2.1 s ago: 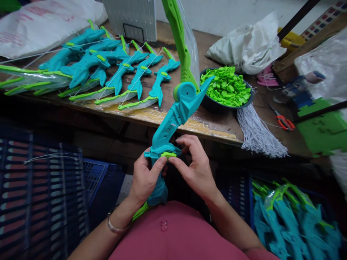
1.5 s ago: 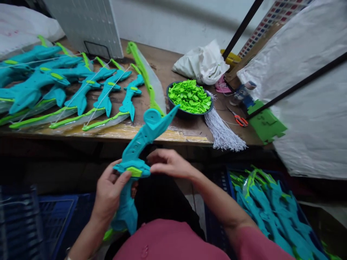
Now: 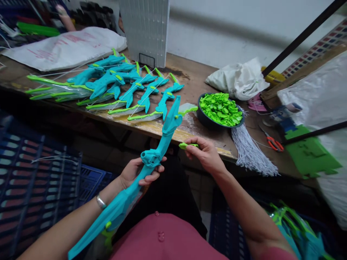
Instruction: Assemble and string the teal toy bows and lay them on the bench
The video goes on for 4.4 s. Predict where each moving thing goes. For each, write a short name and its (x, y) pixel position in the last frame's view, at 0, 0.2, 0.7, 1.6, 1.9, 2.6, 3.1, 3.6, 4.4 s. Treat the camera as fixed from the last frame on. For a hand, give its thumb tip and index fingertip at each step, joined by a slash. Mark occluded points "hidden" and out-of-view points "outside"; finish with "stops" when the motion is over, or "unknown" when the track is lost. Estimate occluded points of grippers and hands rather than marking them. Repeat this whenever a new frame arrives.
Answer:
teal toy bow with green limbs: (152, 159) (151, 158) (148, 155) (147, 157) (149, 162) (152, 166) (153, 169) (159, 180) (159, 169)
small green plastic cap: (184, 146) (193, 132) hidden hidden hidden hidden hidden hidden hidden
small green plastic cap: hidden hidden hidden (171, 155) (163, 169) (157, 173) (157, 174) hidden hidden
left hand: (152, 159)/(165, 159) (151, 159)/(164, 158) (148, 155)/(160, 155) (147, 156)/(161, 158) (150, 161)/(158, 169) (154, 159)/(160, 169) (155, 160)/(161, 171) (160, 171)/(162, 181) (162, 174)/(163, 163)
right hand: (186, 145)/(184, 144) (193, 134)/(193, 133) (219, 115)/(217, 115) (171, 159)/(168, 151) (164, 173)/(161, 170) (162, 175)/(159, 175) (161, 177)/(157, 173) (158, 185)/(155, 180) (169, 190)/(176, 171)

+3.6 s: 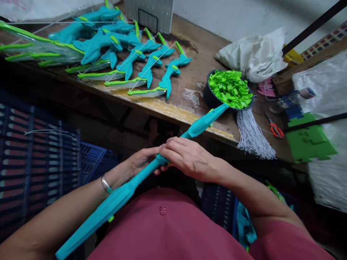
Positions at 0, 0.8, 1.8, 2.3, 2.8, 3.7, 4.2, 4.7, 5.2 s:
teal toy bow with green limbs: (164, 156) (165, 145) (175, 184) (176, 188) (172, 168) (162, 151) (165, 166) (146, 179) (148, 182)
small green plastic cap: hidden (165, 150) hidden hidden (175, 175) (161, 151) (166, 166) (145, 181) (149, 186)
white bow string: hidden hidden hidden hidden hidden (233, 130) (191, 156) (204, 156) (204, 156)
left hand: (165, 149)/(166, 158) (168, 150)/(168, 140) (164, 185)/(176, 180) (166, 188)/(181, 183) (177, 173)/(171, 166) (160, 158)/(164, 154) (163, 171)/(167, 174) (143, 185)/(147, 182) (149, 189)/(148, 183)
right hand: (164, 161)/(161, 155) (175, 165)/(184, 148) (181, 172)/(177, 167) (181, 176)/(186, 177) (205, 154)/(208, 154) (223, 144)/(223, 147) (170, 173)/(166, 177) (222, 138)/(217, 140) unknown

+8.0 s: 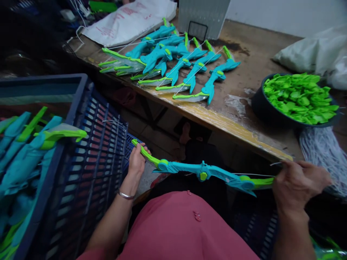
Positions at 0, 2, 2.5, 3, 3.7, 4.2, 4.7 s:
teal toy bow with green limbs: (203, 171) (177, 211) (196, 201) (200, 196) (197, 196) (193, 198) (192, 199)
white bow string: (247, 174) (226, 179) (192, 174) (237, 182) (231, 180) (226, 179) (224, 178)
left hand: (139, 140)/(144, 145) (157, 176)/(169, 171) (169, 168)/(172, 169) (170, 164)/(174, 166) (172, 156)/(172, 164) (172, 155)/(172, 165) (168, 153)/(171, 161)
right hand: (277, 159)/(268, 163) (166, 185)/(158, 179) (194, 156)/(193, 157) (172, 163)/(176, 166) (179, 159)/(175, 162) (177, 161)/(174, 161) (167, 167)/(169, 154)

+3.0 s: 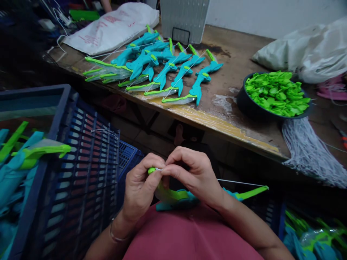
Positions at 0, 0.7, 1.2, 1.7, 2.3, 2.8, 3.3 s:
teal toy bow with green limbs: (192, 199) (190, 199) (187, 202) (185, 203) (190, 200) (207, 200) (212, 199)
white bow string: (225, 181) (220, 179) (216, 179) (214, 177) (227, 177) (181, 174) (192, 174)
left hand: (161, 169)/(165, 171) (163, 161)/(164, 169) (163, 161)/(164, 171) (159, 158)/(163, 166) (158, 158)/(160, 170) (162, 160)/(163, 173) (162, 157)/(163, 170)
right hand: (162, 169)/(167, 171) (169, 164)/(166, 168) (167, 166)/(165, 167) (158, 174)/(159, 160) (175, 164)/(174, 168) (190, 162)/(190, 168) (196, 159)/(191, 164)

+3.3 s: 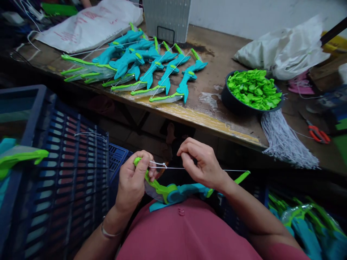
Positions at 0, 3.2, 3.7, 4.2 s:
teal toy bow with green limbs: (198, 189) (144, 60) stops
right hand: (183, 154)/(178, 159) (181, 161)/(180, 160) (204, 148)/(201, 150) (244, 97)/(245, 97)

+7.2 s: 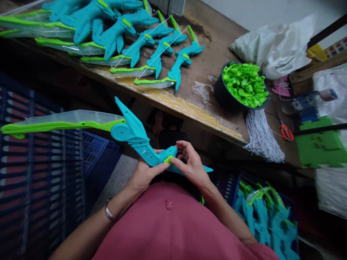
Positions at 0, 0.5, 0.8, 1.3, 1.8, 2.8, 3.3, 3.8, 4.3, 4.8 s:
teal toy bow with green limbs: (168, 156) (167, 156) (163, 148) (155, 150) (161, 155) (160, 176) (161, 182) (162, 181) (165, 173) (167, 171)
small green plastic cap: (169, 160) (168, 159) (162, 150) (154, 155) hidden hidden hidden hidden hidden hidden
small green plastic cap: hidden hidden hidden hidden (246, 84) (164, 177) (165, 183) (166, 180) (167, 169) (169, 167)
left hand: (169, 163)/(164, 152) (169, 163)/(165, 153) (162, 151)/(158, 144) (150, 140)/(151, 143) (155, 156)/(157, 147) (157, 182)/(163, 163) (159, 187)/(163, 172) (159, 184)/(161, 170) (162, 168)/(161, 163) (165, 168)/(160, 165)
right hand: (171, 158)/(175, 145) (168, 158)/(170, 150) (192, 129)/(189, 126) (244, 96)/(244, 93) (247, 83)/(242, 81) (166, 171)/(164, 171) (167, 178)/(168, 179) (168, 174)/(169, 178) (161, 191)/(163, 168) (163, 183)/(172, 173)

